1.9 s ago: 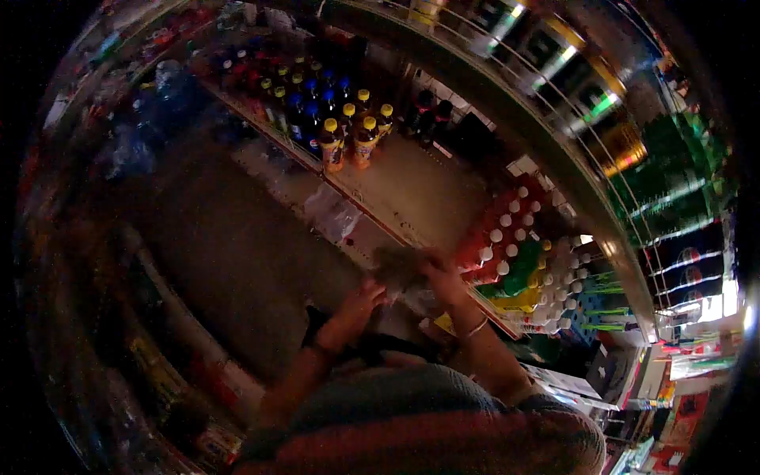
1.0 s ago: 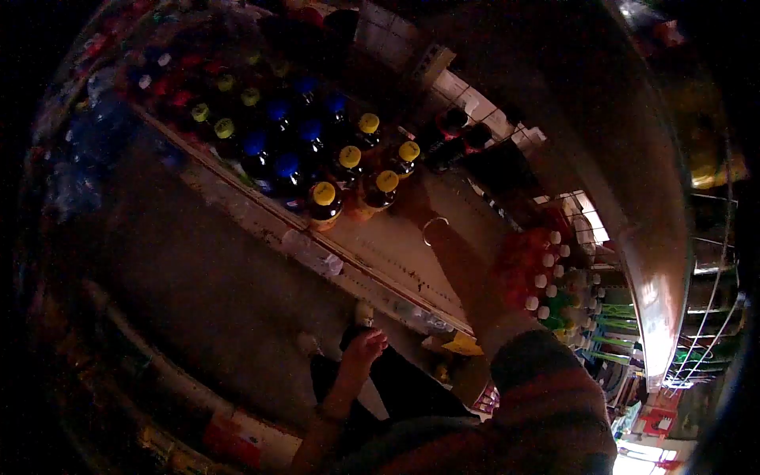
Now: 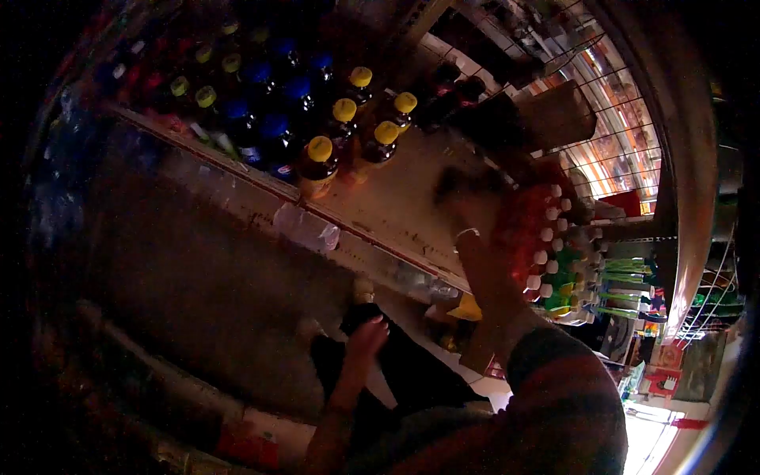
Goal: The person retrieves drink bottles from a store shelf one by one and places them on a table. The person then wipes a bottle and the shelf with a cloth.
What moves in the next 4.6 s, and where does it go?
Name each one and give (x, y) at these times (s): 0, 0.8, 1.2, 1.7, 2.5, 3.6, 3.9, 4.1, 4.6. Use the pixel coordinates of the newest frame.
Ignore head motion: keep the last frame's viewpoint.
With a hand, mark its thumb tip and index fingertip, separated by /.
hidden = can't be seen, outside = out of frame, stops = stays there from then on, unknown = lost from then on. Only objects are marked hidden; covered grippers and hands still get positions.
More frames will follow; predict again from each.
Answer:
gray cleaning cloth: (461, 185) (461, 221) (374, 193) (478, 180) (403, 229) (403, 272) (403, 276) stops
black-labeled apple vinegar bottle: (460, 101) (460, 101) (460, 101) (460, 101) (460, 101) (456, 109) (481, 134) (500, 151) (506, 163)
left hand: (378, 329)/(380, 316) (436, 249)/(434, 243) (376, 223)/(375, 210) (410, 257)/(410, 245) (417, 238)/(408, 220) (387, 276)/(390, 264) (385, 299)/(386, 279) (388, 300)/(384, 275) (394, 300)/(394, 275)
right hand: (444, 184)/(443, 176) (452, 225)/(452, 211) (373, 206)/(368, 194) (471, 176)/(472, 167) (437, 182)/(437, 166) (436, 115)/(461, 110) (462, 138)/(488, 139) (485, 146)/(505, 149) (475, 161)/(495, 160)

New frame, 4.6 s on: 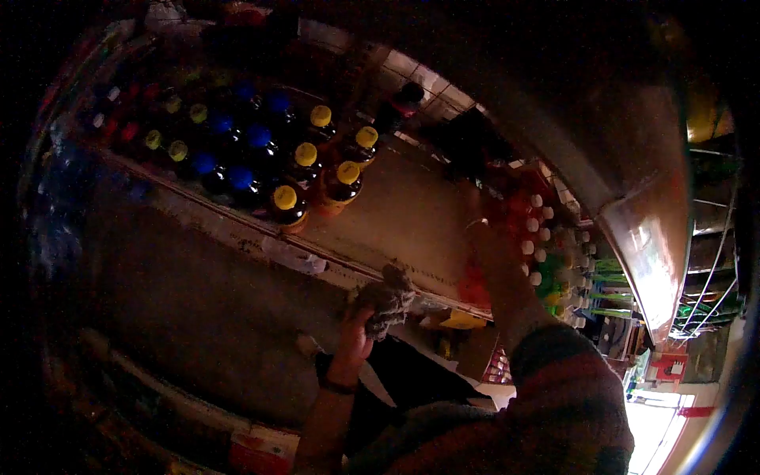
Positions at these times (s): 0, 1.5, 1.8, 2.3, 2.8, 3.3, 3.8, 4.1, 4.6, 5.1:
gray cleaning cloth: (387, 302) (467, 354) (512, 434) (519, 393) (502, 410) (405, 341) (422, 413) (429, 419) (427, 395) (497, 425)
black-labeled apple vinegar bottle: (400, 108) (483, 393) (511, 466) (511, 417) (480, 432) (518, 432) (567, 474) (546, 445) (532, 446) (439, 460)
black-labeled apple vinegar bottle: (484, 176) (502, 199) stops
left hand: (375, 325)/(373, 303) (480, 389)/(494, 303) (509, 458)/(561, 372) (520, 385)/(577, 368) (537, 409)/(538, 366) (415, 344)/(415, 293) (433, 416)/(427, 359) (446, 420)/(456, 388) (474, 423)/(446, 372) (402, 439)/(406, 391)
right hand: (452, 178)/(473, 174) (452, 394)/(445, 336) (498, 444)/(458, 386) (450, 382)/(498, 314) (434, 400)/(450, 342) (503, 401)/(459, 329) (577, 396)/(478, 354) (561, 366)/(470, 325) (520, 402)/(462, 343) (434, 398)/(430, 375)

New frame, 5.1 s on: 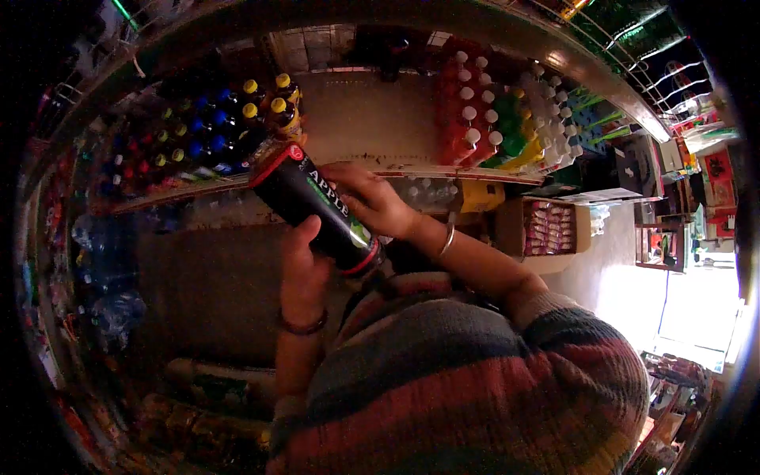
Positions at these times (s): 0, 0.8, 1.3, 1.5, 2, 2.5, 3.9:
gray cleaning cloth: (331, 155) (429, 148) (453, 125) (437, 168) (452, 179) (455, 199) (440, 210)
black-labeled apple vinegar bottle: (312, 204) (349, 201) (412, 162) (405, 140) (445, 137) (412, 116) hidden
left hand: (312, 217)/(318, 191) (362, 220)/(326, 188) (444, 185)/(421, 162) (438, 158)/(410, 143) (470, 162)/(435, 124) (430, 123)/(404, 108) (401, 83)/(389, 72)
right hand: (343, 190)/(327, 171) (420, 173)/(407, 127) (459, 114)/(438, 101) (448, 167)/(432, 150) (453, 176)/(438, 167) (463, 193)/(446, 193) (449, 218)/(444, 206)

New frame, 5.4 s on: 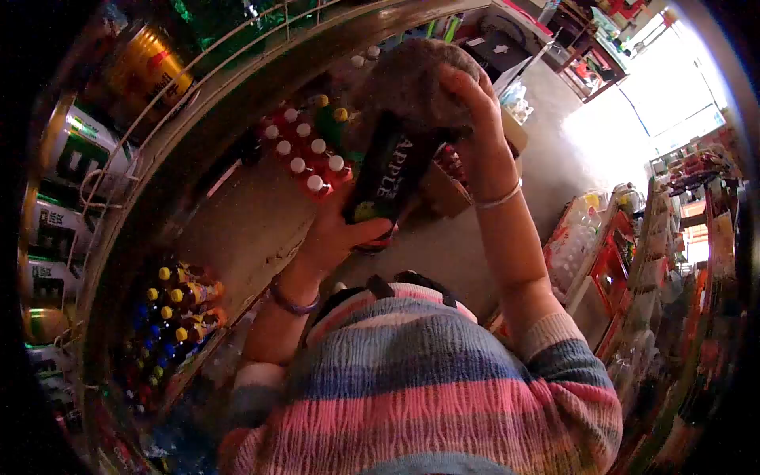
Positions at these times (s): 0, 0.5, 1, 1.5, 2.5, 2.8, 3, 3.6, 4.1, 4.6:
gray cleaning cloth: (418, 83) (458, 140) (472, 173) (433, 214) (306, 241) (274, 237) (269, 236) (295, 235) (270, 237) (269, 221)
black-labeled apple vinegar bottle: (389, 172) (433, 95) (468, 108) (395, 190) (251, 221) hidden hidden hidden hidden hidden
left hand: (387, 226)/(385, 189) (414, 167)/(383, 115) (430, 188)/(412, 123) (399, 183)/(393, 123) (262, 217)/(243, 207) (229, 226)/(215, 221) (214, 211)/(204, 209) (217, 166)/(219, 168) (229, 203)/(221, 200) (262, 290)/(245, 286)
right hand: (446, 73)/(428, 47) (442, 135)/(424, 116) (440, 173)/(443, 140) (425, 196)/(392, 176) (304, 254)/(304, 240) (276, 250)/(275, 234) (276, 245)/(276, 228) (304, 237)/(295, 225) (274, 229)/(273, 215) (277, 237)/(262, 229)

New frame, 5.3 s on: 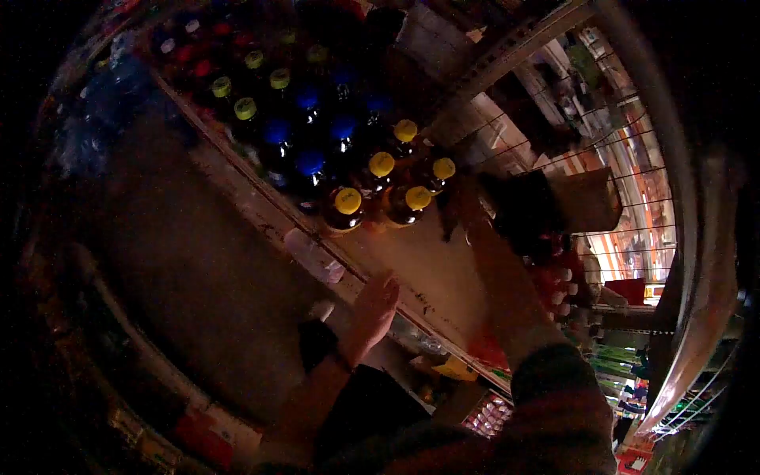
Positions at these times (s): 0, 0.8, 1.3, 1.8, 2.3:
gray cleaning cloth: (452, 208) (375, 249) (443, 295) (417, 265) (445, 316)
left hand: (394, 298)/(394, 283) (382, 301)/(389, 298) (369, 370)/(375, 367) (346, 383)/(350, 381) (374, 359)/(375, 356)
right hand: (447, 195)/(449, 175) (377, 278)/(359, 263) (450, 320)/(445, 303) (406, 268)/(411, 256) (462, 331)/(463, 329)

